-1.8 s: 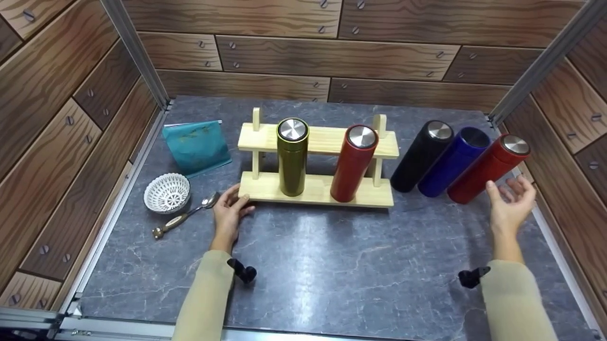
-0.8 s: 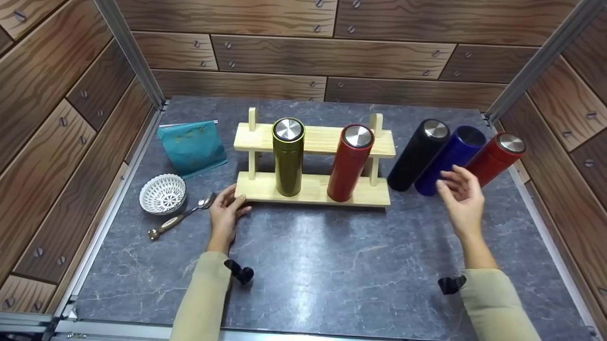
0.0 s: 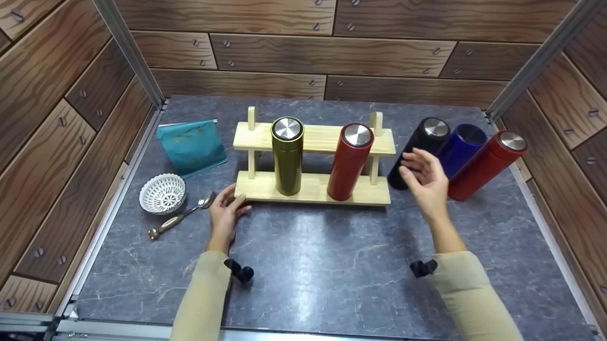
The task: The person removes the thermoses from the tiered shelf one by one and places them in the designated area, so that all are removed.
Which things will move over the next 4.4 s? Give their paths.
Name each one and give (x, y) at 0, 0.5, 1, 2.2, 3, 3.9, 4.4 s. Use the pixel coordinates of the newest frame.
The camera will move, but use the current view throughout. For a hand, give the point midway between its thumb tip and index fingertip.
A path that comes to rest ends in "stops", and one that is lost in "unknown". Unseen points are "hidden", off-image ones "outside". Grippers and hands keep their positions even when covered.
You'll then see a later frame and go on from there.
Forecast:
red thermos with silver lid: (349, 163) (349, 163) (348, 163) (364, 172) (401, 176) (427, 179) (422, 183)
right hand: (413, 166) (385, 153) (369, 149) (377, 158) (419, 163) (451, 164) (444, 170)

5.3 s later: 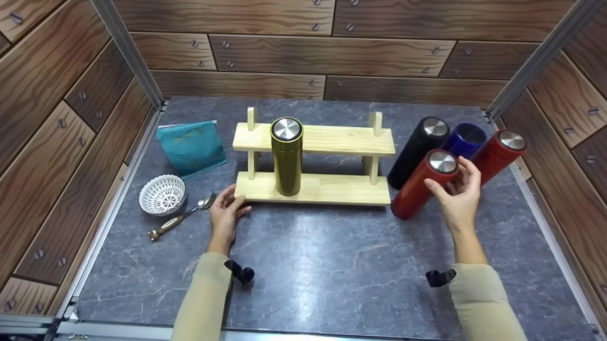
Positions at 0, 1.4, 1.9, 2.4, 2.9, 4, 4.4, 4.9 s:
right hand: (447, 175) (462, 168) (418, 169) (380, 168) (346, 167) (306, 146) (298, 145) (297, 148)

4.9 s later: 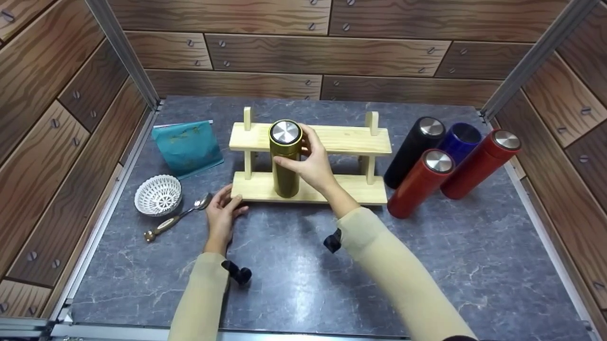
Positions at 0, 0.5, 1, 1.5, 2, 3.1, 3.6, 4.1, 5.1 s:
olive-gold thermos with silver lid: (285, 160) (294, 165) (308, 170) (320, 177) (335, 183) (371, 201) (390, 208) (413, 212) (452, 207)
right hand: (294, 148) (303, 151) (317, 156) (332, 162) (348, 169) (388, 185) (410, 194) (436, 199) (478, 194)

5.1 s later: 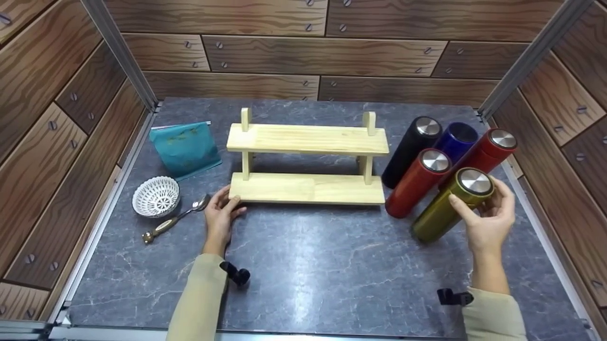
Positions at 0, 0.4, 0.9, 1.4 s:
olive-gold thermos with silver lid: (450, 207) (454, 198) (452, 191) (452, 189)
right hand: (475, 193) (478, 184) (475, 178) (476, 177)

